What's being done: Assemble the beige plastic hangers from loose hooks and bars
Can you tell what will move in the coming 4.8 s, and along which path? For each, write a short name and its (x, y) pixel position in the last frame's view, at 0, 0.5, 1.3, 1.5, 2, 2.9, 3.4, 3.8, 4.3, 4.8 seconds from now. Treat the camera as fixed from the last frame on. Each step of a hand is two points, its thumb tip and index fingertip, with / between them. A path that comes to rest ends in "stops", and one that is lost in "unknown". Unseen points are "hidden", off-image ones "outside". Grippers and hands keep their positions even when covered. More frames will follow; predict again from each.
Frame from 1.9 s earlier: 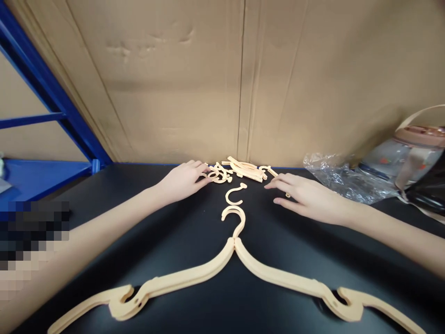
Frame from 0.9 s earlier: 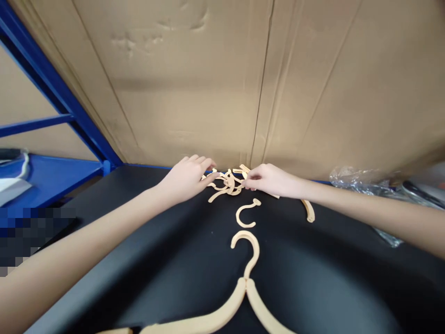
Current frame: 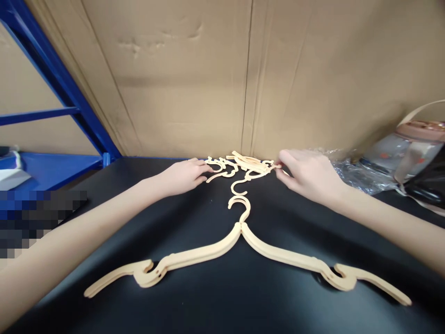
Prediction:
beige plastic hanger hook: (257, 173) (284, 154) (278, 188) (276, 184) (295, 171) (318, 170) (325, 173) (359, 169) (355, 174) (340, 192)
beige curved hanger bar: hidden hidden hidden hidden hidden hidden hidden (250, 159) (245, 152) (233, 188)
beige notched hanger end piece: (220, 175) (214, 183) (206, 181) (203, 182) (205, 183) (203, 187) stops
left hand: (206, 176)/(212, 173) (199, 192)/(204, 191) (198, 176)/(191, 188) (188, 175)/(196, 177) (194, 185)/(204, 178) (193, 181)/(197, 183) (214, 172)/(217, 172) (239, 162)/(242, 168) (240, 155)/(244, 155) (252, 194)/(249, 189)
right hand: (280, 165)/(280, 168) (299, 169)/(303, 173) (296, 195)/(300, 195) (297, 194)/(294, 192) (299, 189)/(296, 192) (293, 188)/(292, 184) (300, 177)/(311, 193) (320, 172)/(325, 194) (313, 178)/(322, 201) (289, 186)/(282, 185)

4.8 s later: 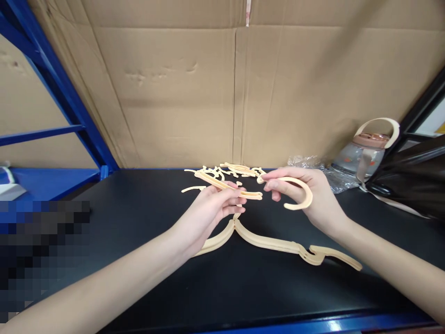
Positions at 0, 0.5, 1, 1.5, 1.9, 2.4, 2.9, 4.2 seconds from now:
beige plastic hanger hook: (298, 185) (277, 214) (266, 189) (265, 190) (263, 193) (272, 186) (269, 189) (266, 189)
beige curved hanger bar: (227, 188) (215, 191) (221, 193) (232, 204) (223, 213) (226, 220) (223, 219) (226, 222)
left hand: (241, 192)/(239, 189) (233, 196)/(230, 195) (242, 202)/(240, 201) (237, 198)/(238, 184) (241, 218)/(238, 223) (244, 220)/(242, 221) (248, 221)/(240, 224) (249, 222)/(247, 216)
right hand: (266, 183)/(262, 183) (261, 209)/(253, 203) (251, 206)/(245, 211) (255, 197)/(249, 206) (253, 202)/(247, 212) (256, 201)/(253, 206) (253, 207)/(257, 216) (258, 196)/(254, 205)

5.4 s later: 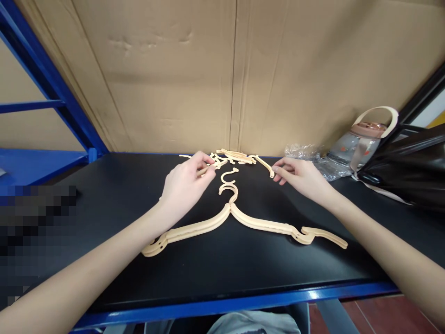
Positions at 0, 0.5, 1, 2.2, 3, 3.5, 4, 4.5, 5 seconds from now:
beige plastic hanger hook: (215, 160) (211, 158) (224, 151) (228, 147) (242, 179) (246, 182) (247, 181) (251, 177) (234, 153)
beige curved hanger bar: (191, 180) (185, 178) (191, 180) (203, 188) (208, 215) (207, 219) (207, 218) (214, 216) (209, 198)
beige curved hanger bar: (265, 164) (266, 167) (272, 173) (287, 168) (263, 199) (264, 205) (266, 205) (269, 203) (255, 197)
left hand: (212, 169)/(212, 169) (208, 161)/(207, 165) (223, 174)/(215, 168) (226, 170)/(228, 172) (242, 198)/(243, 202) (241, 207)/(241, 208) (239, 208)/(238, 208) (244, 205)/(243, 206) (235, 178)/(235, 176)
right hand: (273, 168)/(273, 173) (272, 178)/(273, 180) (286, 174)/(286, 177) (273, 172)/(284, 175) (247, 207)/(250, 206) (243, 215)/(251, 215) (243, 216)/(252, 218) (242, 212)/(249, 210) (248, 202)/(253, 193)

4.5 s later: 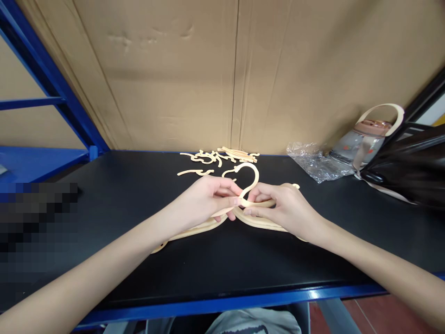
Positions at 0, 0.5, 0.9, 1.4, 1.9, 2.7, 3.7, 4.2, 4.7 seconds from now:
beige plastic hanger hook: (253, 174) (235, 150) (252, 161) (258, 163) (258, 151) (276, 170) (293, 162) (308, 154) (294, 160)
beige curved hanger bar: (216, 213) (210, 196) (225, 172) (230, 178) (230, 171) (245, 191) (255, 181) (259, 179) (254, 188)
beige curved hanger bar: (271, 201) (257, 195) (266, 182) (272, 185) (272, 177) (316, 203) (330, 204) (317, 199) (305, 195)
beige notched hanger end piece: hidden hidden hidden hidden hidden hidden (225, 158) (219, 161) (210, 188)
left hand: (246, 203)/(245, 204) (236, 175)/(237, 174) (216, 175)/(215, 172) (219, 180)/(213, 181) (217, 174)/(212, 177) (237, 193)/(231, 196) (229, 155)/(231, 156) (229, 144)/(221, 161) (227, 180)/(219, 195)
right hand: (243, 210)/(251, 208) (250, 200)/(255, 191) (262, 181)/(267, 186) (263, 185)/(262, 171) (266, 181)/(268, 166) (252, 194)/(246, 191) (260, 184)/(258, 182) (263, 181)/(255, 180) (257, 189)/(250, 190)

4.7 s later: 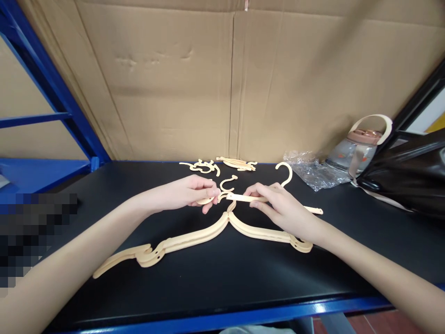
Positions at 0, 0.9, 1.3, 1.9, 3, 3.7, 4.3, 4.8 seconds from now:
beige plastic hanger hook: (288, 171) (281, 171) (279, 171) (298, 165) (273, 179) (262, 180) (270, 174) (269, 174)
beige curved hanger bar: (251, 199) (247, 209) (246, 210) (255, 188) (244, 212) (234, 224) (241, 218) (240, 218)
beige curved hanger bar: (300, 206) (289, 201) (287, 201) hidden (290, 206) (290, 219) (285, 204) (283, 204)
beige notched hanger end piece: (207, 199) (204, 217) (201, 217) (215, 236) (202, 216) (206, 222) (201, 225) (200, 226)
assembled beige plastic hanger: (228, 213) (228, 213) (228, 213) (247, 225) (240, 221) stops
left hand: (224, 191)/(216, 206) (228, 208)/(223, 225) (226, 210)/(228, 229) (238, 233)/(236, 244) (223, 212)/(226, 226) (230, 222)/(217, 237) (224, 222)/(232, 236) (223, 223)/(230, 240)
right hand: (254, 200)/(246, 201) (248, 209)/(248, 214) (248, 212)/(247, 216) (257, 189)/(258, 190) (241, 214)/(246, 220) (232, 226)/(239, 228) (238, 220)/(245, 222) (238, 220)/(244, 223)

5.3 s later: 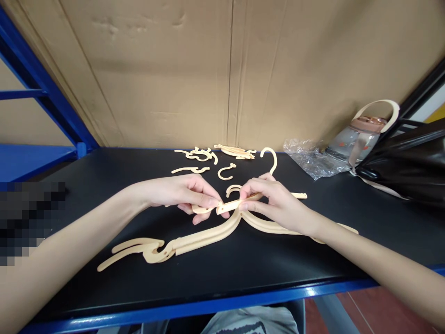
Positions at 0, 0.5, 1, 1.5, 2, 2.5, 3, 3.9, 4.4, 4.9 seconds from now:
beige plastic hanger hook: (273, 157) (274, 160) (275, 167) (277, 168) (278, 168) (276, 160) (244, 137) (230, 163) (227, 166) (225, 170)
beige curved hanger bar: (240, 202) (240, 200) (242, 195) (244, 194) (245, 193) (243, 188) (223, 160) (213, 181) (211, 188) (208, 188)
beige curved hanger bar: (290, 195) (296, 202) (302, 207) (305, 208) (306, 211) (310, 206) (262, 161) (248, 181) (247, 186) (244, 190)
beige notched hanger end piece: (198, 210) (200, 206) (205, 199) (208, 194) (210, 194) (208, 188) (186, 171) (175, 192) (170, 203) hidden
left hand: (222, 207)/(228, 221) (222, 202)/(226, 214) (224, 194)/(230, 203) (226, 198)/(218, 207) (225, 196)/(222, 202) (223, 190)/(218, 193) (205, 169)/(200, 173) (214, 188)/(210, 189) (214, 194)/(207, 195) (206, 193)/(199, 193)
right hand: (237, 204)/(244, 207) (235, 201)/(243, 205) (237, 196)/(243, 199) (238, 195)/(243, 200) (239, 193)/(245, 198) (242, 190)/(243, 185) (267, 166)/(268, 168) (254, 185)/(264, 188) (251, 188)/(262, 190) (252, 185)/(255, 193)

